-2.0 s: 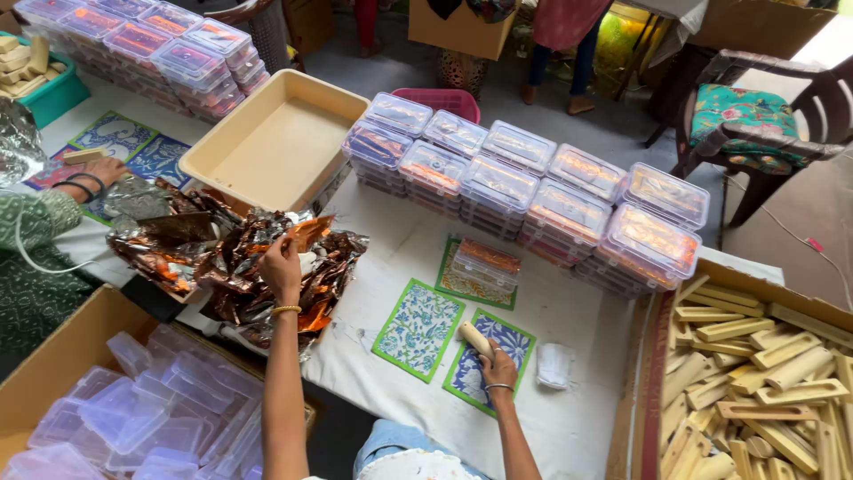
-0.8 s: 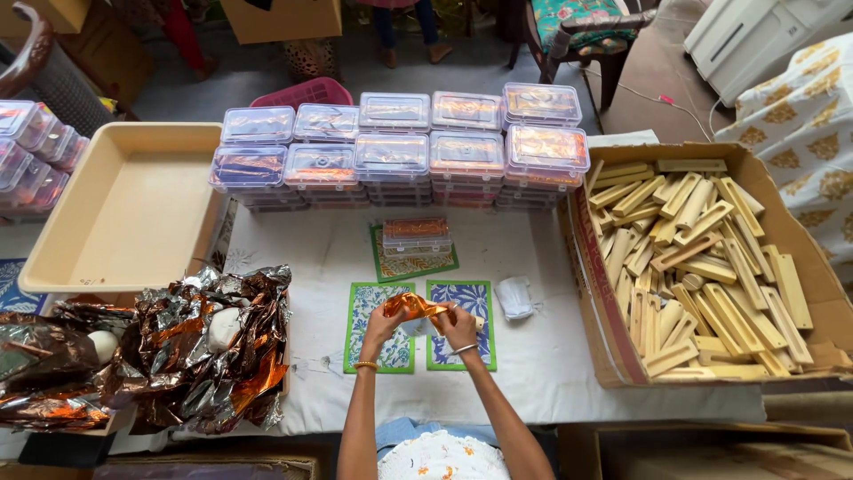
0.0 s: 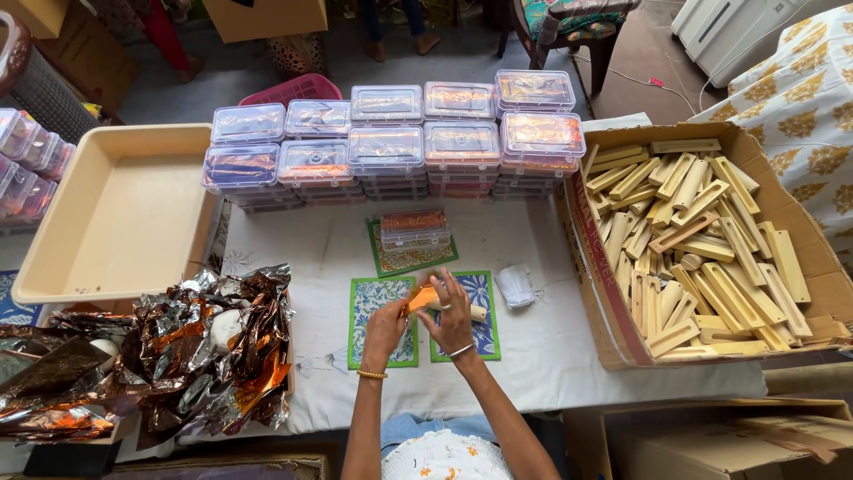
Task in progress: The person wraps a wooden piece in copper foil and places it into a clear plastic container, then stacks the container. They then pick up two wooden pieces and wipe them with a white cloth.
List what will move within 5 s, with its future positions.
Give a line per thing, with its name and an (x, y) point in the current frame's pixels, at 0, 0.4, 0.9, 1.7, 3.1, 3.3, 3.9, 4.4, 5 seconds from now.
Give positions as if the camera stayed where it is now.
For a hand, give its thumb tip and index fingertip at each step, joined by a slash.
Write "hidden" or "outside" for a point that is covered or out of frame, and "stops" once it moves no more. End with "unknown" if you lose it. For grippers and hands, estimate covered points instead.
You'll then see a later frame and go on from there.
pale wooden piece: (472, 312) (472, 312) hidden hidden (455, 301) (456, 302) (471, 300) (442, 292) (438, 283)
copper foil sheet: (422, 299) (364, 315) (407, 296) (418, 307) (403, 299) (405, 298) (414, 306) (450, 321) (450, 329)
left hand: (403, 315)/(406, 303) (413, 320)/(411, 308) (400, 302)/(394, 294) (402, 304)/(388, 288) (416, 317)/(395, 294) (419, 318)/(394, 295) (448, 333)/(429, 296) (486, 350)/(470, 312) (488, 354)/(472, 315)
right hand: (416, 314)/(435, 278) (426, 319)/(424, 311) (448, 308)/(446, 304) (448, 297)/(452, 289) (465, 311)/(464, 296) (465, 316)/(463, 297) (475, 318)/(481, 293) (454, 306)/(453, 280) (450, 293)/(450, 272)

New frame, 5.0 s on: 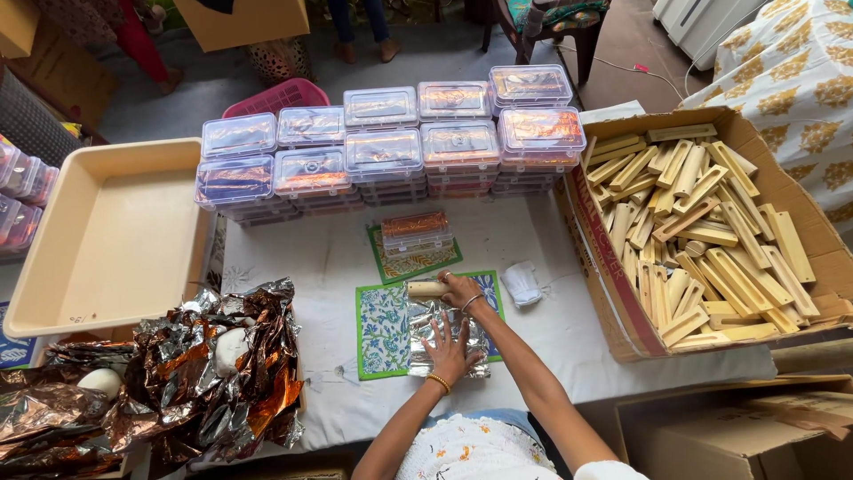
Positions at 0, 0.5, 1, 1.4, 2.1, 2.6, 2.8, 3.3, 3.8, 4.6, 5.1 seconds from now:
pale wooden piece: (428, 288) (432, 292) (435, 295) (435, 297) (441, 300) hidden hidden hidden hidden hidden hidden
copper foil sheet: (444, 333) (440, 312) (441, 315) (439, 303) (442, 311) (447, 302) (446, 304) (444, 331) (446, 327) stops
left hand: (483, 356)/(465, 318) (428, 291)/(421, 273) (423, 301)/(422, 286) (423, 301)/(422, 285) (421, 300)/(429, 290) (423, 303)/(429, 289) (425, 303)/(428, 289) (424, 303)/(427, 289) (422, 303)/(426, 289) (424, 305)/(427, 291) (415, 314)/(425, 295)
right hand: (442, 297)/(440, 276) (441, 301)/(437, 281) (440, 307)/(437, 280) (438, 300)/(436, 275) (453, 308)/(448, 286) (467, 300)/(463, 287) (455, 306)/(453, 288) (463, 328)/(468, 324) (448, 307)/(474, 267) (458, 308)/(464, 282) (442, 302)/(443, 295)

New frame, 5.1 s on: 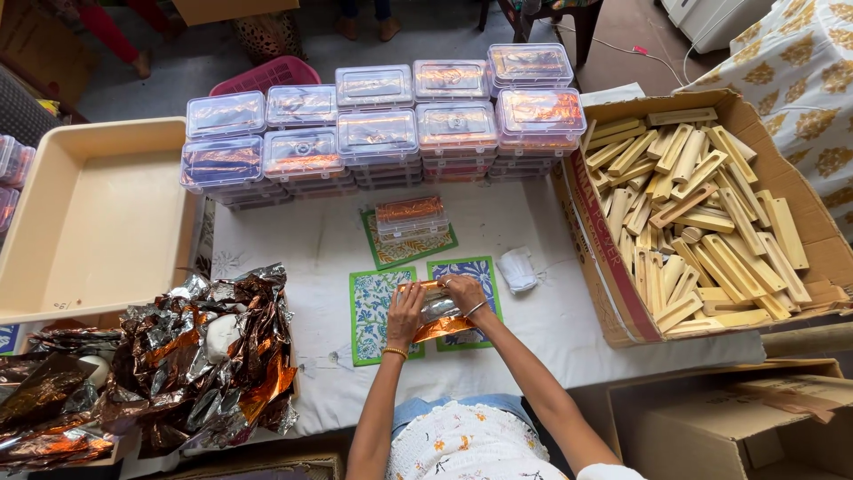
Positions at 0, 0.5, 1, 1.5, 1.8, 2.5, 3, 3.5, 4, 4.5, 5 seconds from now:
copper foil sheet: (441, 309) (436, 313) (434, 315) (432, 304) (435, 306) (437, 316) (435, 321) (436, 318) (438, 311) (436, 302) (425, 299)
left hand: (413, 301)/(423, 282) (422, 292)/(419, 287) (424, 293)/(424, 283) (421, 294)/(424, 286) (423, 301)/(423, 288) (428, 313)/(411, 276) (422, 303)/(427, 287) (419, 299)/(425, 291) (426, 294)/(427, 283) (424, 291)/(426, 286) (420, 292)/(423, 284)
right hand: (441, 290)/(441, 282) (441, 289)/(441, 287) (440, 292)/(439, 286) (434, 293)/(432, 282) (433, 300)/(434, 285) (437, 302)/(433, 287) (435, 301)/(432, 288) (432, 305)/(429, 285) (436, 297)/(432, 281) stops

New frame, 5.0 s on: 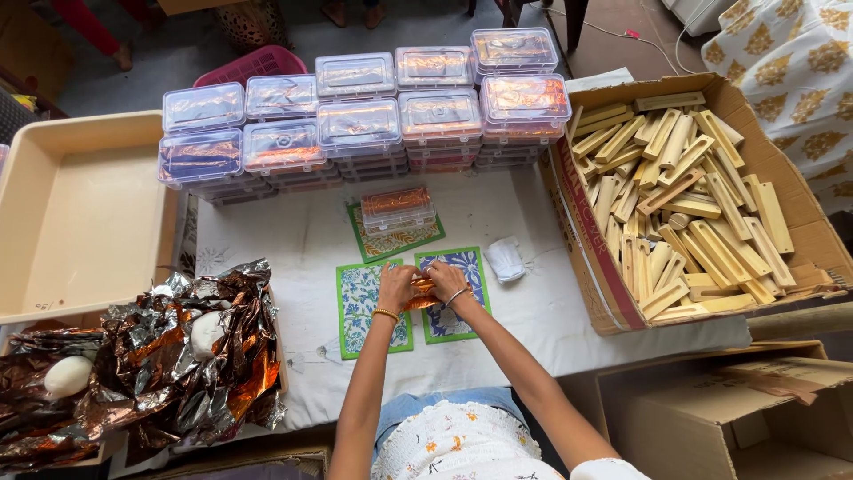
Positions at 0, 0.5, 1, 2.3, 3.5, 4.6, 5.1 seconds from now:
right hand: (431, 285)/(426, 275) (428, 290)/(425, 270) (430, 296)/(428, 279) (425, 335)/(422, 324) (424, 279)/(423, 270) (427, 291)/(418, 273) (426, 295)/(423, 284)

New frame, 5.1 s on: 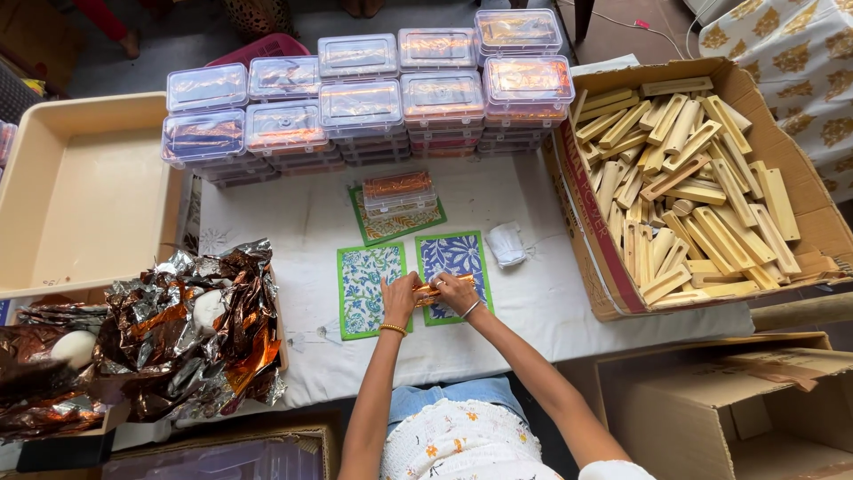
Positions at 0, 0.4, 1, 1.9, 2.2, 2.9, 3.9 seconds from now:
copper foil sheet: (432, 291) (432, 299) (441, 305) (433, 307) (431, 308) (412, 213) (412, 223)
clear plastic container with hinged lid: (399, 195) (399, 195) (399, 195) (415, 213) (414, 214) (409, 197) (417, 218)
left hand: (427, 293)/(417, 284) (425, 300)/(420, 289) (437, 322)/(429, 295) (413, 243)/(419, 235) (418, 250)/(419, 240) (375, 208)/(390, 173) (388, 246)/(393, 211)
right hand: (435, 295)/(433, 284) (439, 303)/(432, 278) (445, 312)/(444, 297) (446, 316)/(444, 297) (443, 315)/(443, 297) (426, 232)/(432, 214) (423, 250)/(426, 237)

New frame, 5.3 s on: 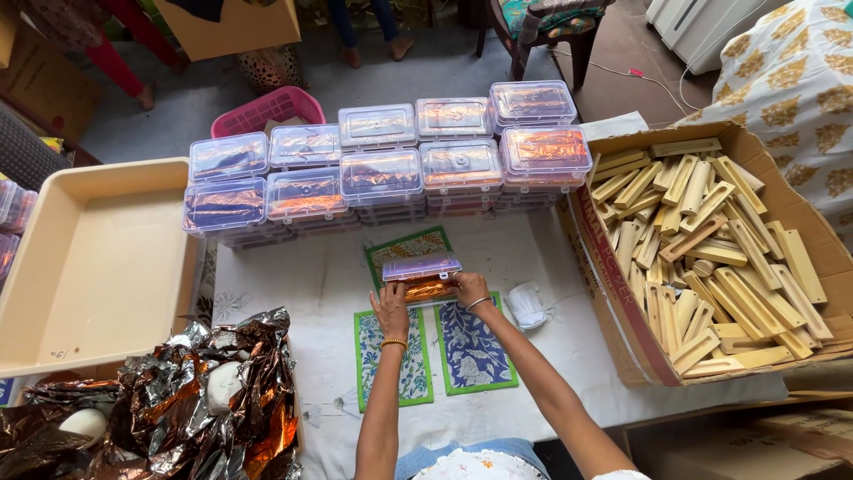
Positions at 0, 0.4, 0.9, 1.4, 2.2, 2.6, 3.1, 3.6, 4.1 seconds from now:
clear plastic container with hinged lid: (422, 280) (422, 279) (424, 280) (421, 280) (419, 280) (424, 282) (411, 245) (426, 115) (451, 115)
left hand: (398, 294)/(403, 285) (397, 294)/(403, 280) (395, 297)/(402, 285) (370, 291)/(365, 282) (398, 295)/(394, 270) (414, 293)/(401, 285) (385, 273)/(387, 270) (412, 125)/(392, 120) (441, 134)/(410, 126)
right hand: (449, 286)/(450, 279) (457, 283)/(457, 277) (457, 289)/(457, 280) (453, 313)/(446, 288) (440, 301)/(445, 289) (444, 300)/(451, 283) (464, 314)/(466, 310) (462, 321)/(464, 316) (462, 324)/(464, 321)

